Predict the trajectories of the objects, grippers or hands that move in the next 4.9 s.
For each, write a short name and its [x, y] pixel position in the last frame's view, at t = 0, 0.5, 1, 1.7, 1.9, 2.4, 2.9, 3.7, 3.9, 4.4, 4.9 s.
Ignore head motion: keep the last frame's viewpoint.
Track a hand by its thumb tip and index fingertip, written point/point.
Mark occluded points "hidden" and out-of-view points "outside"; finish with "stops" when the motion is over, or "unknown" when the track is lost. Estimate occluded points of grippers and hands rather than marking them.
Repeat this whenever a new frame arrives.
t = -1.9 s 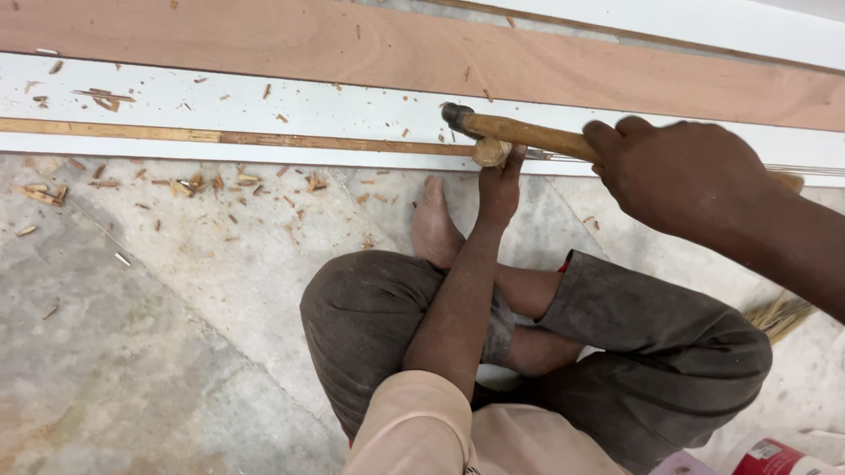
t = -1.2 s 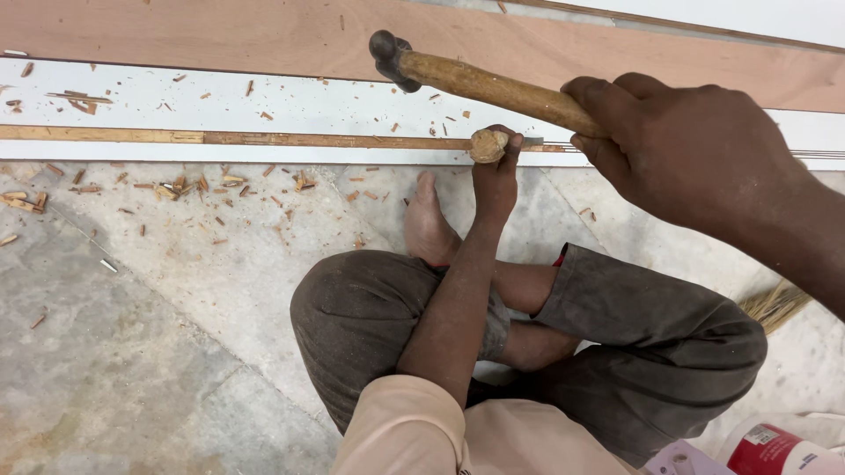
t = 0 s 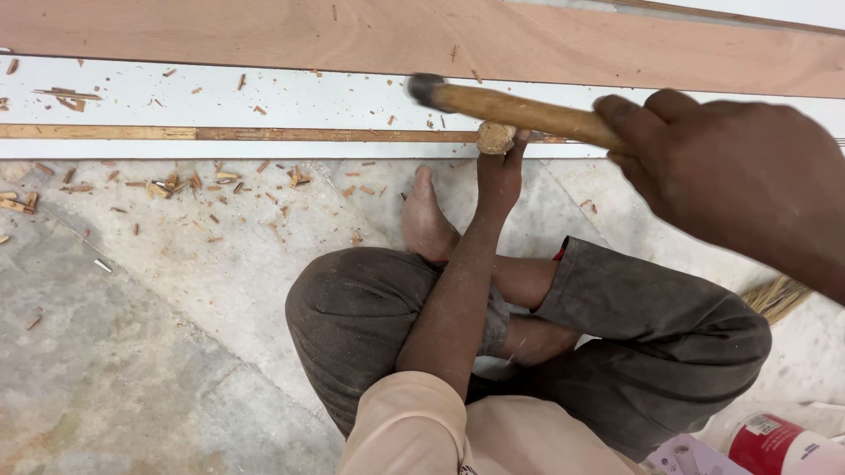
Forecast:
ball-peen hammer with wooden handle: [594, 128] [600, 138] [611, 150] [614, 158] [637, 154] [605, 161] [656, 132] [586, 169] [608, 168] [622, 166] [613, 161]
narrow green chisel with pale wooden handle: [503, 137] [497, 140] [482, 138] [511, 124] [512, 144] [514, 122] [518, 134] [496, 132] [500, 130] [502, 154] [496, 155]
left hand: [526, 138]/[522, 138] [505, 136]/[505, 130] [508, 132]/[506, 132] [531, 137]/[526, 133] [536, 139]/[532, 129] [531, 129]/[525, 123] [530, 127]/[526, 122] [514, 137]/[510, 131] [519, 145]/[517, 135] [522, 143]/[520, 130] [522, 147]/[519, 141]
right hand: [624, 168]/[621, 112] [624, 172]/[622, 111] [635, 189]/[631, 127] [647, 194]/[641, 137] [662, 190]/[659, 137] [639, 197]/[634, 141] [676, 172]/[681, 121] [618, 209]/[610, 144] [626, 202]/[620, 146] [643, 201]/[639, 148] [645, 195]/[641, 138]

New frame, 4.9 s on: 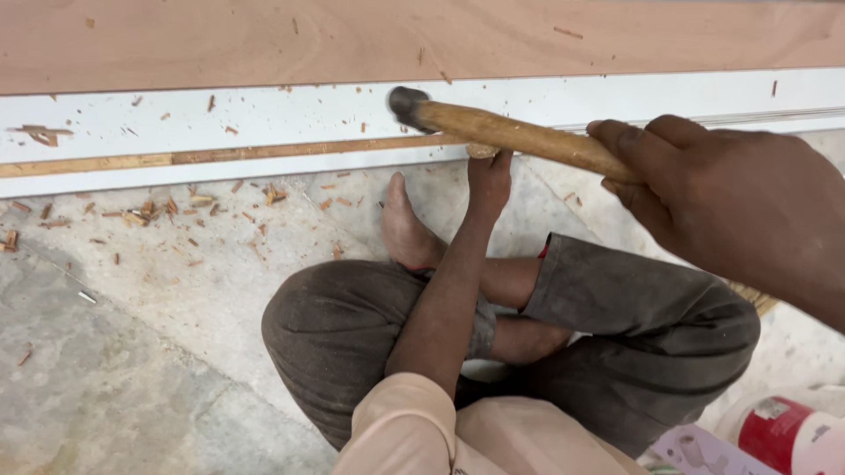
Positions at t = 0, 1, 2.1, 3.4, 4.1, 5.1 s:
ball-peen hammer with wooden handle: [588, 153] [618, 148] [683, 128] [580, 206] stops
narrow green chisel with pale wooden handle: [486, 149] [490, 144] [497, 135] [506, 117] [421, 153] [442, 122]
left hand: [511, 139]/[508, 133] [512, 134]/[509, 128] [499, 132]/[500, 128] [514, 132]/[510, 110] [437, 163]/[439, 143] [465, 130]/[444, 111]
right hand: [623, 186]/[616, 127] [626, 174]/[622, 120] [687, 186]/[704, 155] [593, 185]/[603, 176] [559, 150]/[545, 126] [500, 145]/[500, 142]

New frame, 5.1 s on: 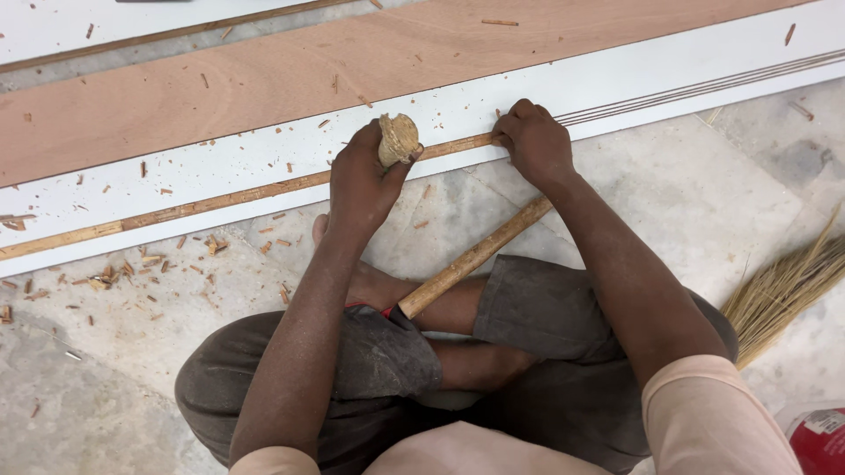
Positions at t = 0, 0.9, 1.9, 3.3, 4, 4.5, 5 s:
narrow green chisel with pale wooden handle: [392, 148] [360, 144] [583, 169] [534, 174] [516, 178] [487, 177] [486, 182]
left hand: [417, 153]/[396, 134] [384, 136]/[371, 114] [380, 130]/[351, 82] [355, 145]/[385, 88] [350, 152]/[382, 98] [343, 154]/[377, 103] [335, 157]/[375, 106]
right hand: [500, 140]/[501, 136] [516, 145]/[524, 122] [609, 180]/[600, 164] [549, 181]/[548, 170] [530, 185]/[531, 174] [506, 185]/[506, 176] [498, 190]/[503, 179]

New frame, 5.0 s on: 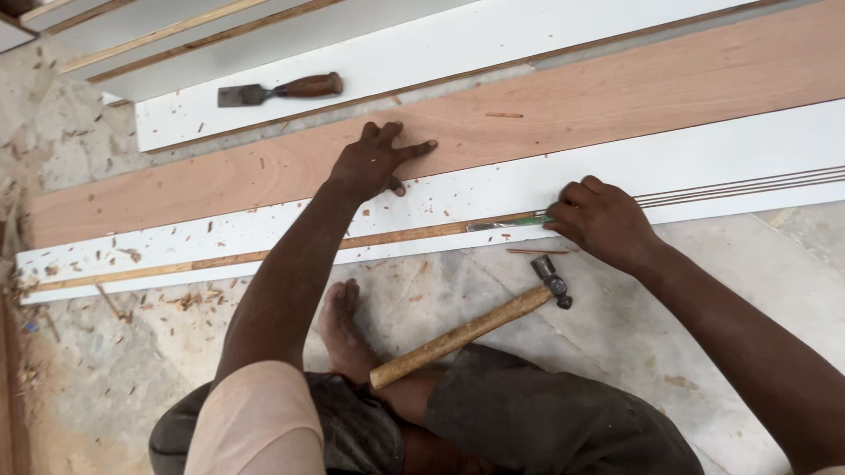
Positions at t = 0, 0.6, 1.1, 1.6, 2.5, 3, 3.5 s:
narrow green chisel with pale wooden handle: [541, 219] [534, 218] [555, 217] [523, 222] [478, 237] [537, 231] [524, 236]
right hand: [556, 228]/[563, 216] [547, 228]/[556, 218] [556, 229]/[567, 220] [529, 233]/[538, 227] [501, 243]/[502, 238] [545, 238]/[555, 230] [532, 245]/[541, 237]

